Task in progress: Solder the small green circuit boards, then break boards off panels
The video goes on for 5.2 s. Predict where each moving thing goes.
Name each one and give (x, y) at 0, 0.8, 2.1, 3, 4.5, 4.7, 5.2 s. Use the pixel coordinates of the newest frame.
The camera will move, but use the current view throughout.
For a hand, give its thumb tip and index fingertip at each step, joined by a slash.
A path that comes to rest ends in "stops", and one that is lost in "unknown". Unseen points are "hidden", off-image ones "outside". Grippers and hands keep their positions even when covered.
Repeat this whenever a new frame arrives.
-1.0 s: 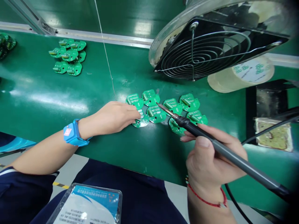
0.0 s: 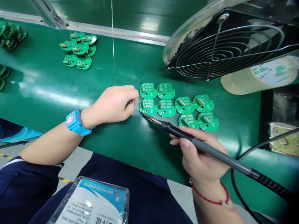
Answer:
soldering iron: (213, 152) (213, 152) (246, 159) (240, 157) (268, 164) (275, 167) outside
solder wire: (114, 65) (119, 69) (133, 66) (139, 68) (97, 57) (109, 54) (153, 52)
green four-board circuit panel: (157, 100) (157, 100) (157, 100) (157, 100) (136, 102) (138, 104) (136, 100)
left hand: (128, 103)/(131, 108) (137, 105)/(137, 109) (154, 110)/(155, 115) (158, 108)/(153, 111) (124, 99)/(119, 102) (137, 100)/(135, 102) (174, 105)/(172, 106)
right hand: (178, 139)/(181, 127) (179, 138)/(183, 127) (213, 140)/(216, 133) (208, 140)/(213, 131) (237, 144)/(246, 135) (240, 142)/(251, 133) (264, 146)/(272, 136)

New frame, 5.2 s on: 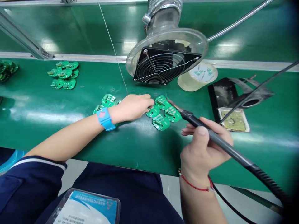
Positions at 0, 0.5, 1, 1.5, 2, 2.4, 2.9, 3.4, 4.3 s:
soldering iron: (222, 144) (193, 141) (204, 141) (211, 144) (196, 140) (187, 137) (185, 136) (186, 136) (203, 138)
solder wire: (121, 72) (113, 74) (106, 74) (116, 74) (96, 77) (98, 81) (103, 80) (107, 80) (108, 78)
green four-board circuit panel: (163, 113) (160, 114) (160, 114) (156, 113) (148, 111) (148, 111) (148, 111) (148, 111) (145, 112)
left hand: (146, 108)/(146, 108) (139, 117)/(145, 114) (142, 114)/(137, 117) (138, 109)/(139, 109) (121, 106)/(121, 109) (122, 105)/(123, 109) (127, 107)/(127, 110) (131, 108)/(130, 110) (130, 107)/(132, 108)
right hand: (198, 126)/(202, 118) (171, 126)/(177, 113) (173, 124)/(184, 112) (186, 126)/(195, 115) (169, 130)/(173, 120) (164, 129)/(167, 121) (164, 129)/(167, 121) (163, 129)/(166, 119) (181, 127)/(186, 119)

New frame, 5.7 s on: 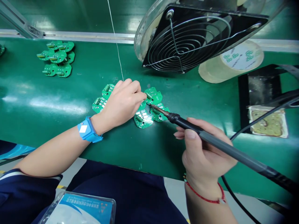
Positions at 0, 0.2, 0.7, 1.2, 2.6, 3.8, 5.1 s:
soldering iron: (219, 144) (220, 144) (218, 145) (230, 149) (208, 150) (218, 152) (246, 151)
solder wire: (120, 61) (118, 61) (120, 64) (104, 64) (100, 66) (106, 65) (112, 60)
green four-board circuit panel: (149, 108) (149, 108) (149, 108) (149, 108) (148, 94) stops
left hand: (143, 97)/(142, 100) (142, 97)/(143, 101) (145, 99)/(144, 103) (139, 102)/(144, 105) (131, 106)/(141, 104) (138, 107)/(146, 104) (140, 106)/(144, 109)
right hand: (182, 129)/(191, 118) (183, 129)/(193, 119) (181, 129)/(189, 117) (191, 129)/(201, 118) (174, 138)/(177, 128) (181, 138)/(190, 126) (204, 132)/(215, 122)

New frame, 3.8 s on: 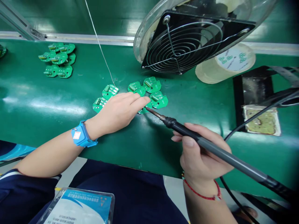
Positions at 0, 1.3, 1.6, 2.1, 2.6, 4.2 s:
soldering iron: (214, 149) (240, 147) (230, 144) (229, 145) (228, 143) (276, 107)
solder wire: (107, 67) (113, 62) (111, 65) (118, 70) (120, 72) (64, 6)
green four-board circuit panel: (148, 95) (148, 95) (148, 95) (148, 95) (148, 95) (128, 93)
left hand: (138, 107)/(146, 103) (140, 106)/(144, 108) (137, 99)/(142, 102) (143, 103)/(145, 106) (146, 103)/(146, 107) (118, 82)/(119, 75)
right hand: (180, 136)/(188, 124) (201, 130)/(211, 120) (193, 129)/(201, 121) (193, 128)/(201, 120) (194, 128)/(200, 119) (248, 92)/(255, 77)

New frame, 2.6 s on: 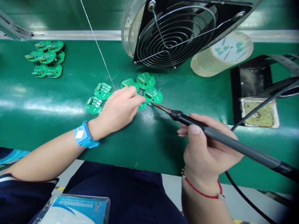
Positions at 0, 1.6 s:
soldering iron: (222, 139) (273, 98)
solder wire: (107, 69) outside
green four-board circuit panel: (142, 92) (120, 91)
left hand: (139, 101)/(140, 104) (108, 79)/(109, 72)
right hand: (188, 124)/(194, 115) (243, 84)/(251, 67)

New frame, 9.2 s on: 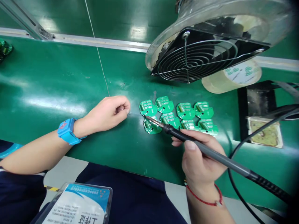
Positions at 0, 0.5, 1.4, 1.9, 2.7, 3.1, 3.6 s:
soldering iron: (211, 154) (210, 153) (221, 156) (242, 159) (236, 156) (234, 155) (246, 159)
solder wire: (103, 75) (110, 79) (115, 76) (151, 65) (151, 69) (151, 71) (147, 70)
left hand: (123, 111)/(125, 115) (129, 112)/(131, 116) (137, 106)/(141, 109) (154, 103)/(154, 107) (158, 104)/(156, 109) (160, 104)/(156, 109) (156, 106)/(152, 109)
right hand: (184, 139)/(182, 131) (184, 140)/(185, 131) (195, 141)/(198, 131) (211, 138)/(209, 132) (207, 137)/(206, 130) (205, 136)/(206, 129) (217, 138)/(216, 130)

